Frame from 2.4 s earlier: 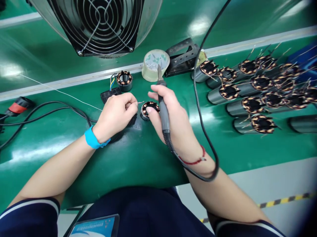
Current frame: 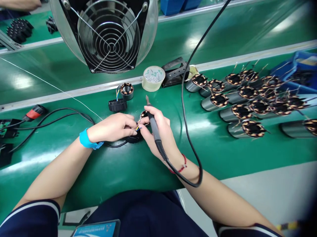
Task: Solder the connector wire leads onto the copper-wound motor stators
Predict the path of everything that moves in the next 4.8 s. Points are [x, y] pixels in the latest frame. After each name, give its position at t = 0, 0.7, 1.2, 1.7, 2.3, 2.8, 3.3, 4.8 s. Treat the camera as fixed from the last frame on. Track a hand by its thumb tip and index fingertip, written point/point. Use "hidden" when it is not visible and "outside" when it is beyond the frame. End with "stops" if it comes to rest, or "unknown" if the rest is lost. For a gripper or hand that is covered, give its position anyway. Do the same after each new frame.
grey soldering iron: [155, 130] [152, 128] [161, 126] [153, 130] [161, 125] [169, 123] [169, 118] [155, 122]
black connector cap with coloured leads and cable: [132, 135] [129, 135] [129, 136] [128, 134] [134, 134] [138, 134] [136, 130] [124, 129]
left hand: [136, 132]/[133, 137] [132, 132]/[126, 137] [131, 132]/[126, 137] [130, 130]/[126, 135] [135, 120]/[133, 123] [143, 126]/[139, 127] [135, 114]/[137, 117] [131, 120]/[132, 125]
right hand: [142, 126]/[143, 110] [143, 125]/[142, 111] [149, 124]/[146, 109] [145, 128]/[137, 116] [144, 125]/[144, 110] [147, 121]/[152, 106] [152, 118]/[155, 101] [145, 121]/[138, 107]

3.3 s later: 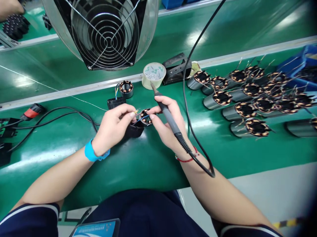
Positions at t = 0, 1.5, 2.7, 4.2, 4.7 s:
grey soldering iron: [169, 117] [154, 121] [195, 151] [192, 151] [193, 153]
black connector cap with coloured leads and cable: [135, 129] [123, 128] [128, 128] stops
left hand: [134, 113]/[136, 116] [130, 120]/[131, 124] [131, 119]/[134, 123] stops
right hand: [151, 117]/[154, 99] [144, 120]/[137, 106] [168, 138]/[166, 130] [168, 138]/[165, 133] [168, 140]/[166, 134]

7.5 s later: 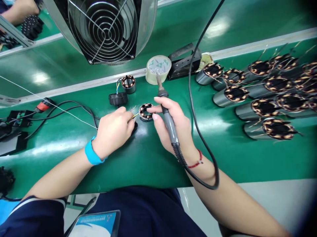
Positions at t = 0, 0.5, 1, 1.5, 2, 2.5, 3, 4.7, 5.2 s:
grey soldering iron: [169, 122] [155, 125] [159, 127] [165, 123] [172, 121] [174, 125] [191, 157] [186, 159] [195, 151]
left hand: [132, 119]/[129, 121] [133, 125]/[128, 130] [126, 108]/[127, 111] [139, 120]/[143, 114] [143, 126]/[142, 126] [132, 120]/[135, 125] [130, 119]/[131, 125] stops
right hand: [155, 116]/[150, 98] [145, 123]/[139, 108] [147, 123]/[141, 106] [144, 123]/[151, 99] [147, 120]/[157, 98] [157, 116]/[157, 98] [167, 143]/[165, 134] [164, 144]/[162, 136] [178, 139]/[180, 127]

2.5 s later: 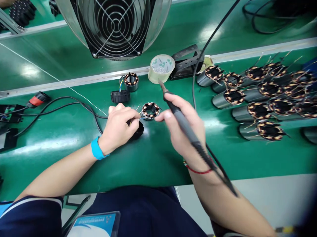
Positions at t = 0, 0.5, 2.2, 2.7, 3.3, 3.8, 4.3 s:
grey soldering iron: [184, 125] [200, 158] [197, 160] [207, 152] [269, 50] [217, 52] [217, 52]
left hand: [136, 119]/[138, 123] [133, 118]/[134, 124] [134, 116]/[135, 121] [134, 116]/[135, 121] [135, 117]/[136, 122] [136, 117]/[137, 122] [138, 139]/[129, 124]
right hand: [164, 115]/[165, 97] [173, 143]/[172, 134] [169, 144]/[169, 135] [185, 139]/[188, 128] [263, 44]/[258, 55] [217, 38]/[225, 46] [143, 111]/[133, 111]

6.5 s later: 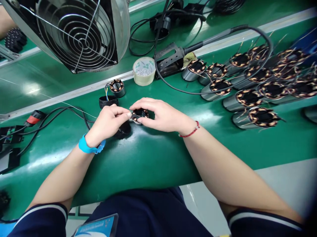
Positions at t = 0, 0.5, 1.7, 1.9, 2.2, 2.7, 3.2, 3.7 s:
copper-wound motor stator: [140, 116] [140, 117] [143, 124] [145, 126] [144, 126] [145, 124] [141, 123] [126, 99]
black connector cap with coloured leads and cable: [122, 130] [122, 134] [123, 133] [123, 133] [121, 136] [121, 138] [126, 136] [119, 111]
left hand: [131, 114]/[130, 121] [129, 124]/[126, 128] [126, 122]/[126, 127] [127, 122]/[126, 126] [128, 125]/[127, 128] [130, 125]/[129, 129] [131, 123]/[131, 128] [110, 93]/[114, 98]
right hand: [138, 119]/[130, 113] [137, 118]/[137, 122] [130, 117]/[130, 122] [130, 118]/[129, 121] [139, 120]/[137, 118] [137, 126]/[132, 123] [132, 117]/[135, 122] [138, 107]/[134, 99]

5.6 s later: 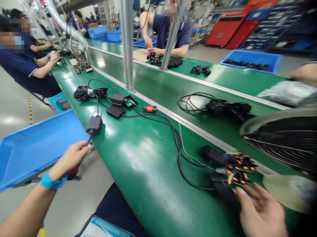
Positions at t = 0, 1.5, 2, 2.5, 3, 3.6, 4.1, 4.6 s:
bunch of black cables with caps and control boxes: [218, 107] [180, 87] [173, 69] [135, 76] [137, 86] [128, 93] [129, 144] [132, 153]
black power adapter with cord: [94, 124] hidden [123, 106] stops
left hand: [96, 146]/[89, 152] [166, 54]/[166, 59] [157, 6]/[153, 14] [129, 10]/[131, 16] [133, 3]/outside [134, 44]/[138, 43] [125, 174]/[125, 175] [119, 216]/[127, 212]
right hand: [234, 183]/[248, 177] [253, 191]/[250, 185] [253, 192]/[251, 185] [178, 144]/[173, 132] [142, 109]/[148, 100] [155, 113]/[146, 116] [135, 146]/[132, 141] [125, 161]/[121, 152]

